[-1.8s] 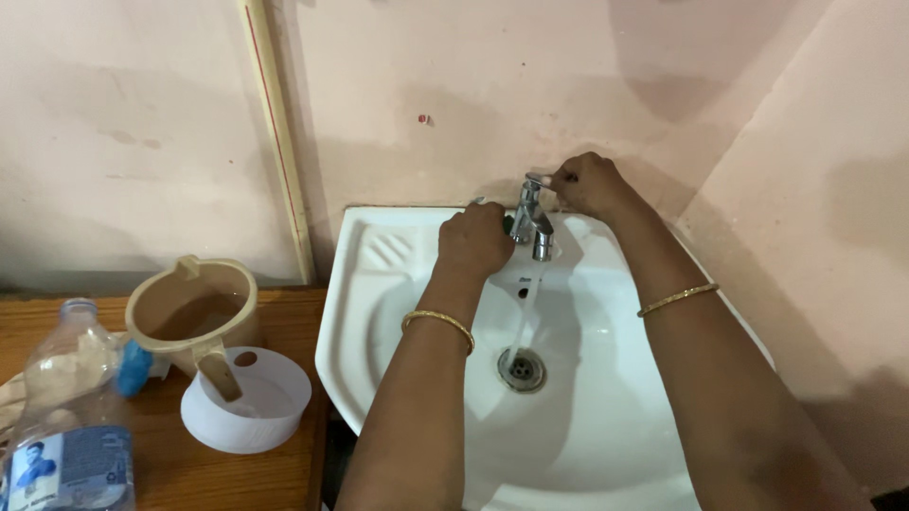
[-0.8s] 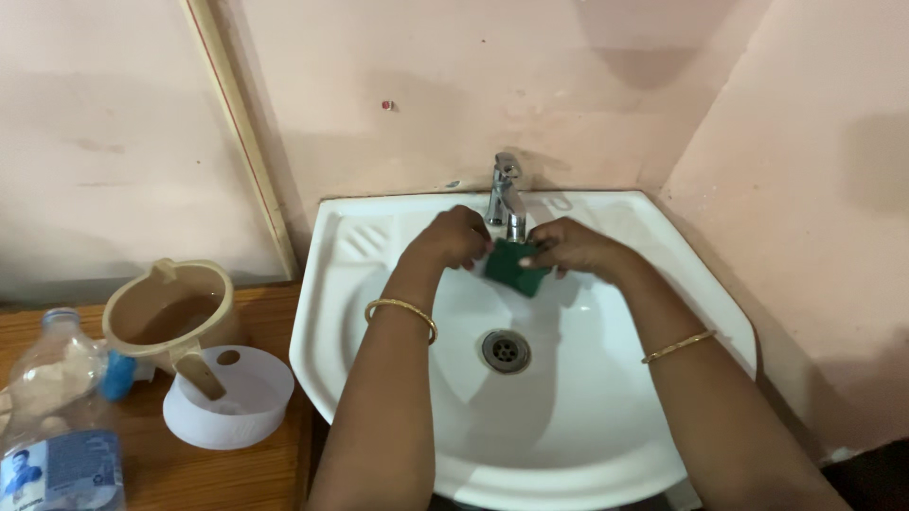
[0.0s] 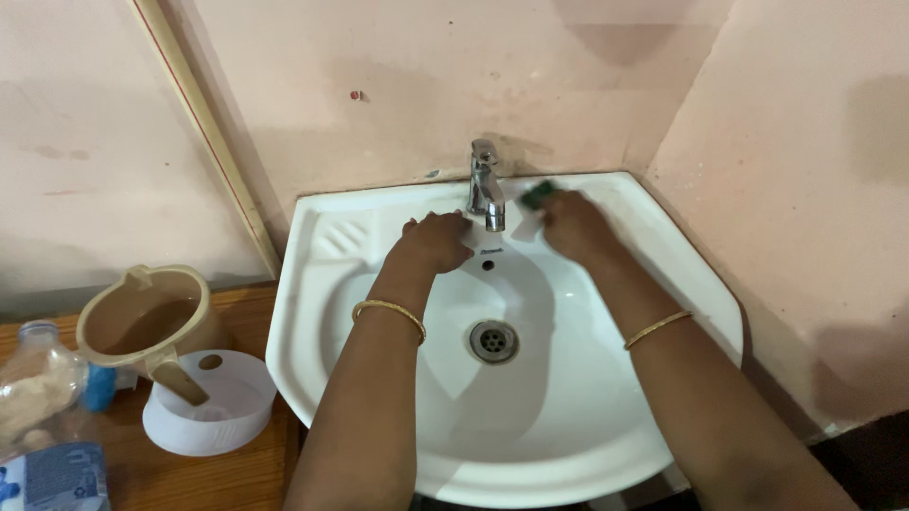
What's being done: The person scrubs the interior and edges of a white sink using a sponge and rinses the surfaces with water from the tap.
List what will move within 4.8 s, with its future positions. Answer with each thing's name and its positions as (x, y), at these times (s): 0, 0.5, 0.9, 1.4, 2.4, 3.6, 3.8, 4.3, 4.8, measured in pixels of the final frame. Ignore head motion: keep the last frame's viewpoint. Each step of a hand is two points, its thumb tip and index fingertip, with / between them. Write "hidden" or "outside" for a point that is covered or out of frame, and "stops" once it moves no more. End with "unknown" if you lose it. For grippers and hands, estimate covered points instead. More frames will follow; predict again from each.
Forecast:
green scrub sponge: (540, 196) (533, 190) (599, 186) (569, 187) (548, 191) (565, 202) (564, 179) (599, 193) (610, 188)
right hand: (552, 221)/(540, 209) (533, 225)/(535, 220) (566, 212)/(581, 191) (538, 213)/(562, 199) (554, 212)/(558, 207) (519, 225)/(554, 219) (553, 210)/(561, 189) (584, 211)/(588, 201) (610, 210)/(607, 196)

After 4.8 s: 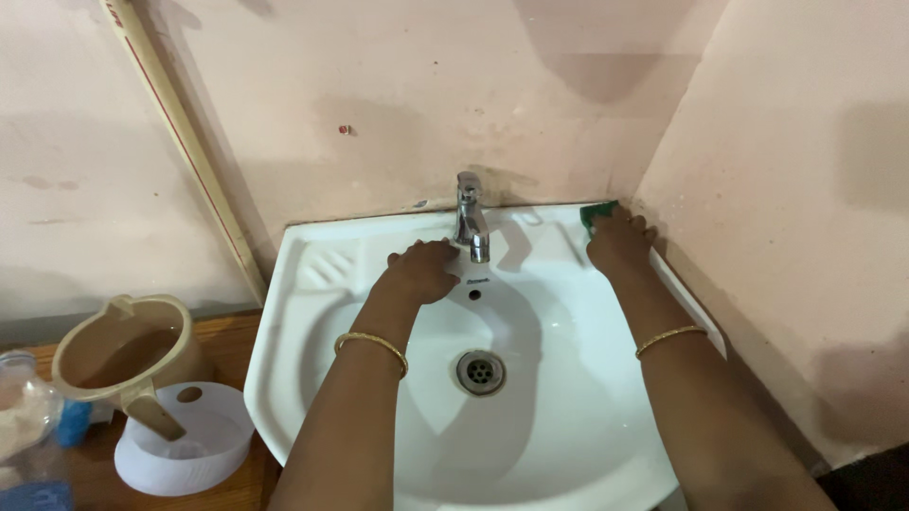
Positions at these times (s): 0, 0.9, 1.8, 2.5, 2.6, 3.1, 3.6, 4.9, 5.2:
green scrub sponge: (598, 216) (584, 212) (506, 247) (481, 255) (474, 250) (459, 255) (403, 235) (385, 232) (337, 235)
left hand: (456, 282)/(453, 252) (457, 282)/(455, 252) (457, 279)/(455, 253) (483, 301)/(466, 237) (494, 307)/(480, 248) (464, 282)/(442, 250) (477, 262)/(458, 228) (425, 244)/(375, 216) (389, 239)/(334, 220)
right hand: (598, 238)/(596, 224) (587, 242)/(577, 224) (518, 254)/(507, 247) (494, 253)/(482, 227) (490, 251)/(482, 220) (557, 233)/(554, 227) (540, 240)/(532, 233) (520, 254)/(521, 238) (492, 234)/(495, 201)

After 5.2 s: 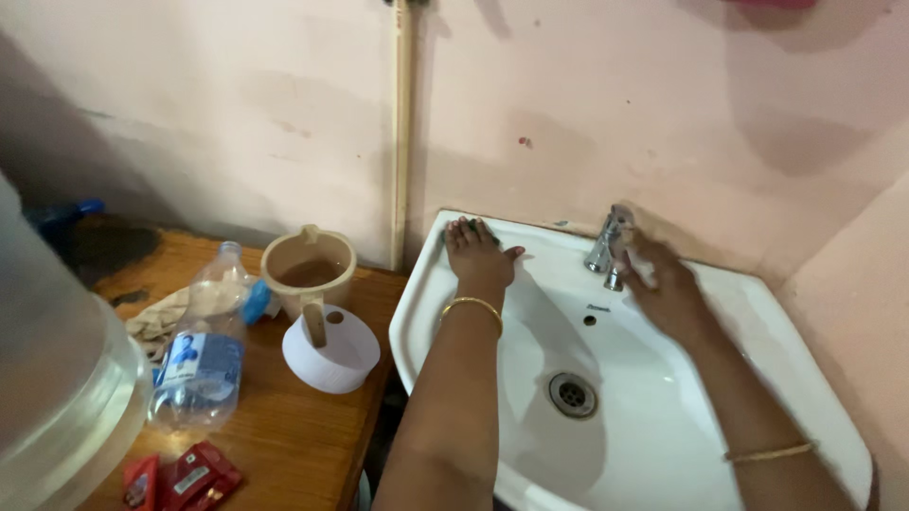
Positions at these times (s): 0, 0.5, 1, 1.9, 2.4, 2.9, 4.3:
green scrub sponge: (476, 230) (466, 224) (548, 252) (519, 246) (525, 247) (569, 262) (494, 231)
left hand: (519, 246)/(476, 217) (507, 245)/(465, 212) (574, 270)/(551, 237) (546, 264)/(498, 225) (554, 263)/(510, 225) (593, 287)/(566, 239) (515, 243)/(506, 231)
right hand: (623, 268)/(634, 238) (598, 279)/(613, 248) (594, 280)/(604, 245) (595, 281)/(605, 248) (592, 280)/(602, 246) stops

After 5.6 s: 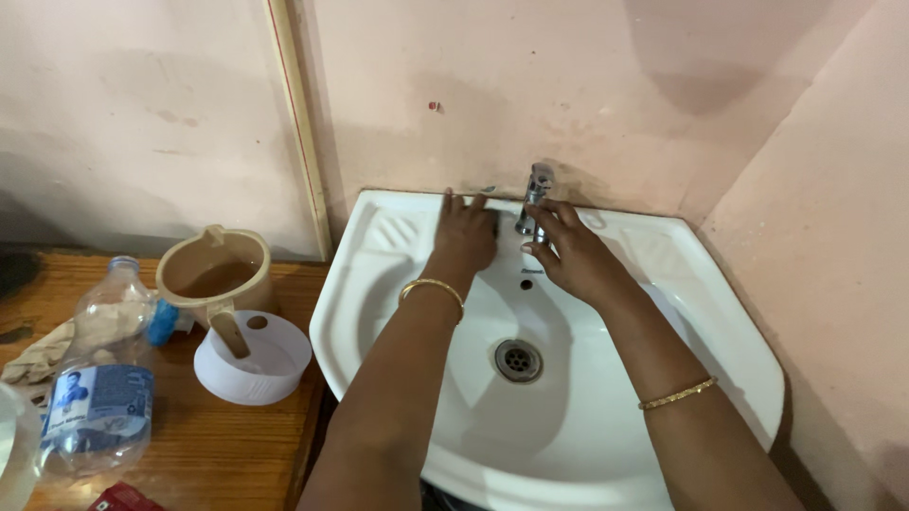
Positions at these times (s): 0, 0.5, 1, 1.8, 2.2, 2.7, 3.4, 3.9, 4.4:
green scrub sponge: (490, 223) (472, 220) (482, 219) (363, 296) (385, 212) (390, 218) (406, 209) (494, 223) (443, 215)
left hand: (492, 229)/(489, 218) (466, 224)/(464, 221) (482, 225)/(483, 218) (381, 332)/(370, 294) (420, 243)/(385, 205) (439, 251)/(389, 209) (469, 223)/(408, 201) (544, 266)/(496, 214) (494, 236)/(442, 204)

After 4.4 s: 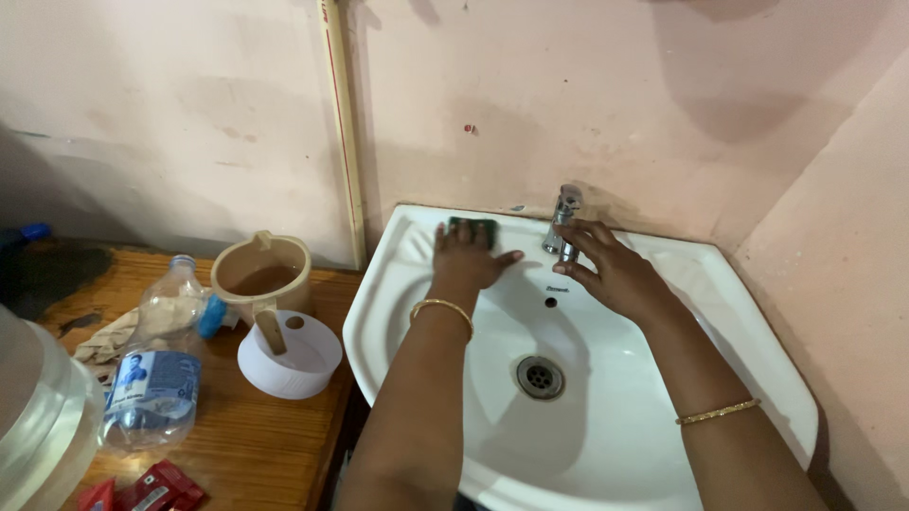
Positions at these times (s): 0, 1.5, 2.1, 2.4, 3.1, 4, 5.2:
green scrub sponge: (473, 231) (413, 226) (414, 222) (410, 221) (411, 227) (525, 235) (464, 224)
left hand: (521, 253)/(473, 221) (486, 239)/(435, 222) (484, 233)/(433, 209) (481, 234)/(433, 217) (487, 234)/(440, 225) (568, 269)/(538, 236) (509, 240)/(469, 232)

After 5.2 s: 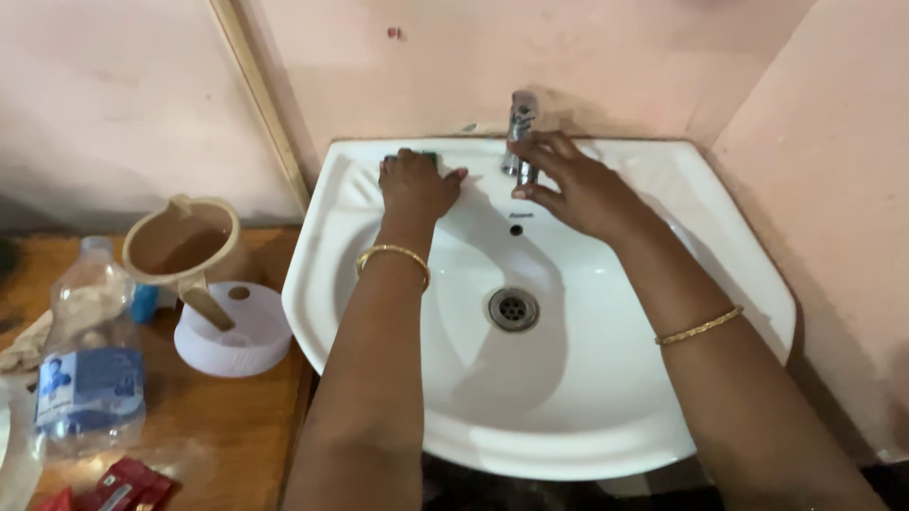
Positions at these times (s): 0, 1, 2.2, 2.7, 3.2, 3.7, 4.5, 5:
green scrub sponge: (413, 160) (434, 163) (459, 167) (467, 168) (446, 167) (506, 187) (576, 186) (617, 170)
left hand: (464, 172)/(420, 169) (487, 195)/(452, 164) (500, 187)/(461, 149) (503, 197)/(481, 171) (481, 185)/(445, 153) (525, 238)/(497, 165) (478, 228)/(479, 182) (489, 219)/(486, 176)
right hand: (515, 197)/(509, 148) (517, 198)/(512, 148) (516, 198)/(510, 151) (515, 197)/(507, 150) (514, 199)/(507, 148) (550, 170)/(543, 140) (600, 198)/(603, 178) (632, 191)/(624, 175)

